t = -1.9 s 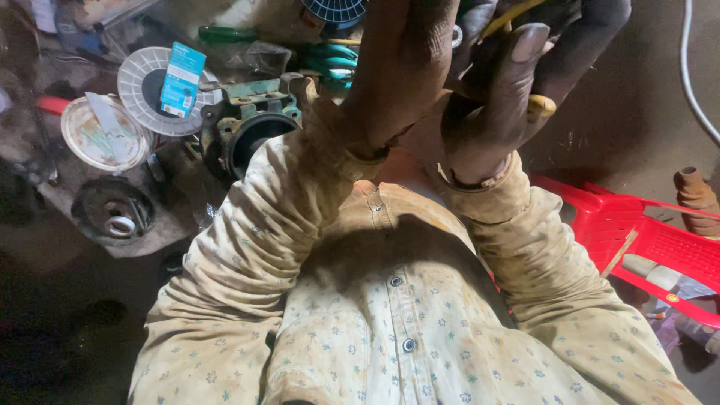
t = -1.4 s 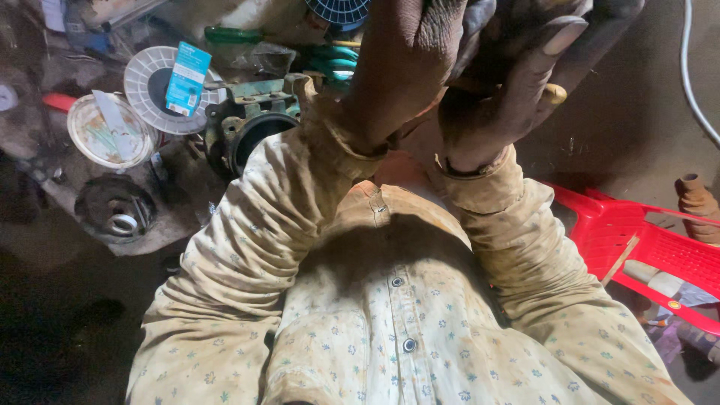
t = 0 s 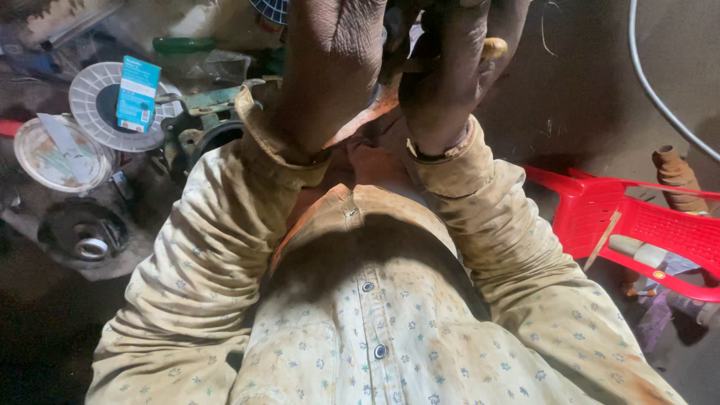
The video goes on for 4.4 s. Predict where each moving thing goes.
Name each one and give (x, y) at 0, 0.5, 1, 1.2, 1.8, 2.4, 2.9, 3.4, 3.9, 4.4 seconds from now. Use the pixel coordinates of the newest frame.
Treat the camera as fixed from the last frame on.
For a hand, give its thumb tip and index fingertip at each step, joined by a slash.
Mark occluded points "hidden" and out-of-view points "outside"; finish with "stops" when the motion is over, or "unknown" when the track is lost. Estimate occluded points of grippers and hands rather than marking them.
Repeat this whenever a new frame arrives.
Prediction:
yellow-handled pliers: (425, 58) (415, 71) (417, 72) (416, 66) (422, 54) (422, 59) (422, 59) (420, 55) (421, 61) (419, 72)
left hand: outside/(365, 5) outside/(374, 2) outside outside outside outside outside outside stops
right hand: (443, 39)/outside (437, 29)/(455, 2) (431, 35)/(473, 10) (430, 22)/outside (433, 24)/outside (424, 34)/outside (429, 35)/outside (430, 36)/outside (437, 33)/outside (432, 37)/outside

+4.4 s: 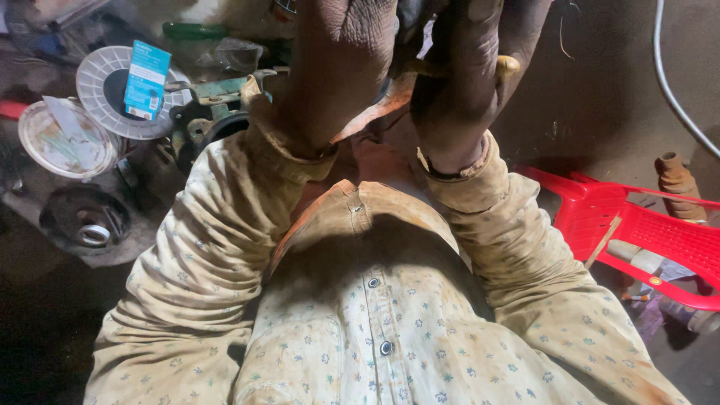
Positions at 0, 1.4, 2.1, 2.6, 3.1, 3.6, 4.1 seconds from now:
yellow-handled pliers: (432, 65) (424, 77) (430, 65) (451, 54) (454, 59) (438, 62) (435, 59)
right hand: (446, 30)/outside outside (444, 14)/outside (474, 9)/outside (509, 15)/outside (448, 25)/outside (445, 23)/outside

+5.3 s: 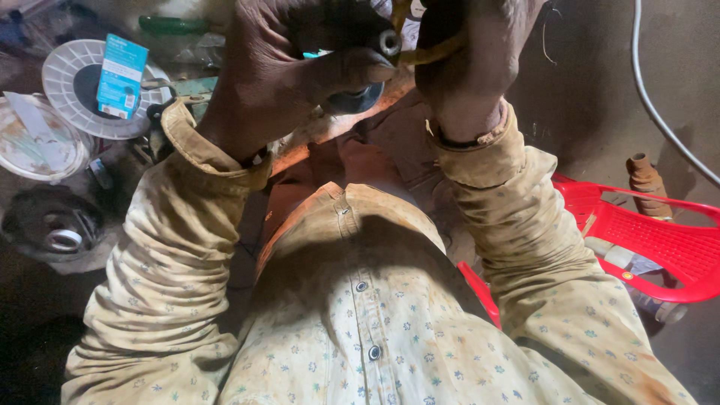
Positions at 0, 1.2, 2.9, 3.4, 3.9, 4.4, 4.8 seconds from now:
yellow-handled pliers: (423, 49) (433, 62) (419, 70) (414, 79) (443, 94) (467, 95) (470, 82)
metal motor rotor with shaft: (366, 72) (367, 78) (362, 86) (358, 87) (377, 84) (385, 79) (387, 84)
left hand: (377, 65)/(377, 39) (385, 73)/(377, 53) (380, 82)/(376, 65) (371, 83)/(369, 61) (402, 80)/(399, 61) (401, 87)/(404, 64) (417, 89)/(422, 61)
right hand: outside (524, 19)/outside (507, 22)/outside (513, 54)/outside (567, 72)/outside (592, 71)/outside (593, 63)/outside

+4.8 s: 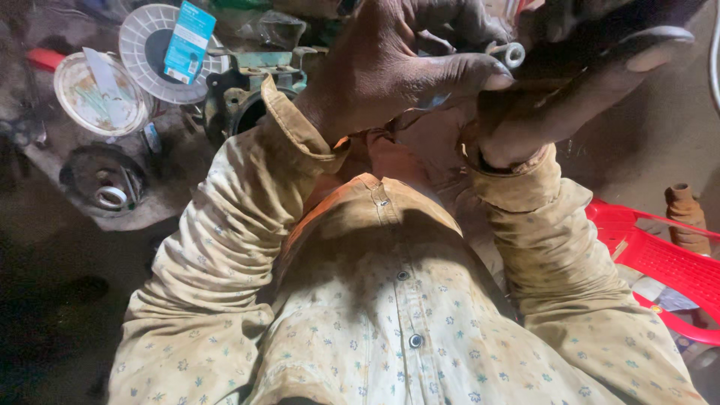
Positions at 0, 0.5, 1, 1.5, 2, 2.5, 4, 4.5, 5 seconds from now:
yellow-handled pliers: (540, 81) (500, 79) (507, 72) (517, 100) (550, 95) (548, 91) (533, 107) (520, 78) (494, 144)
metal motor rotor with shaft: (464, 70) (430, 80) (447, 75) (450, 75) (462, 73) (461, 77) (450, 82) (441, 77) (429, 90)
left hand: (496, 77)/(505, 49) (457, 90)/(451, 56) (479, 80)/(479, 58) (480, 81)/(486, 46) (497, 77)/(499, 46) (495, 83)/(497, 46) (451, 36)/(463, 39) (419, 103)/(407, 72) (432, 147)/(406, 82)
right hand: (687, 69)/outside (669, 31)/outside (648, 31)/outside (627, 156)/(642, 5) (642, 159)/(647, 9) (683, 108)/outside (659, 126)/(630, 46) (694, 163)/(649, 63) (676, 74)/(634, 81)

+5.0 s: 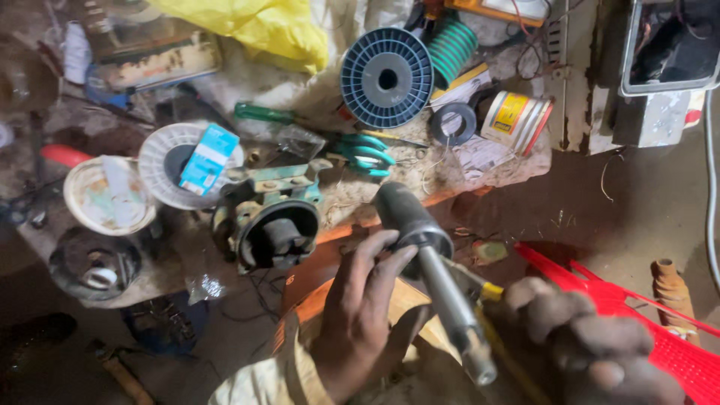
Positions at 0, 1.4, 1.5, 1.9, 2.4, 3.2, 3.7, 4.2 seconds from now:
yellow-handled pliers: (486, 306) (495, 300) (497, 310) (511, 263) (505, 226) (500, 216) (481, 215) (476, 209)
metal motor rotor with shaft: (428, 253) (407, 268) (408, 268) (407, 268) (408, 263) stops
left hand: (427, 306)/(406, 245) (384, 281)/(385, 254) (391, 285)/(385, 253) (401, 296)/(385, 258) (408, 293)/(395, 253) (415, 293)/(398, 250) (420, 285)/(393, 253) (414, 291)/(392, 255)
right hand: (652, 289)/(615, 283) (632, 348)/(587, 354) (697, 349)/(641, 350) (700, 286)/(596, 231) (682, 219)/(545, 138) (589, 215)/(508, 117) (579, 191)/(470, 136) (592, 153)/(479, 117)

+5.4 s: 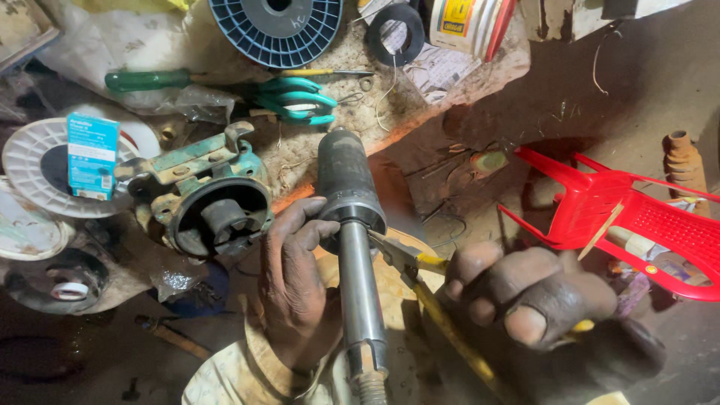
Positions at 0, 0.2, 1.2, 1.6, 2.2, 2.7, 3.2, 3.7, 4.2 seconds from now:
yellow-handled pliers: (436, 287) (434, 290) (435, 288) (426, 293) (421, 295) (419, 289) (414, 292) (415, 294) (492, 255)
left hand: (325, 241)/(325, 221) (317, 233)/(322, 214) (312, 228)/(319, 216) (309, 231)/(319, 215) (348, 244)/(326, 216) (364, 257)/(331, 211) (343, 240)/(333, 216) (347, 224)/(336, 206) (357, 240)/(335, 212)
right hand: (653, 362)/(539, 331) (643, 380)/(549, 349) (595, 384)/(501, 350) (534, 404)/(506, 376) (487, 295)/(505, 305) (457, 277)/(460, 288) (450, 269)/(442, 286) (448, 261)/(427, 284) outside/(661, 178)

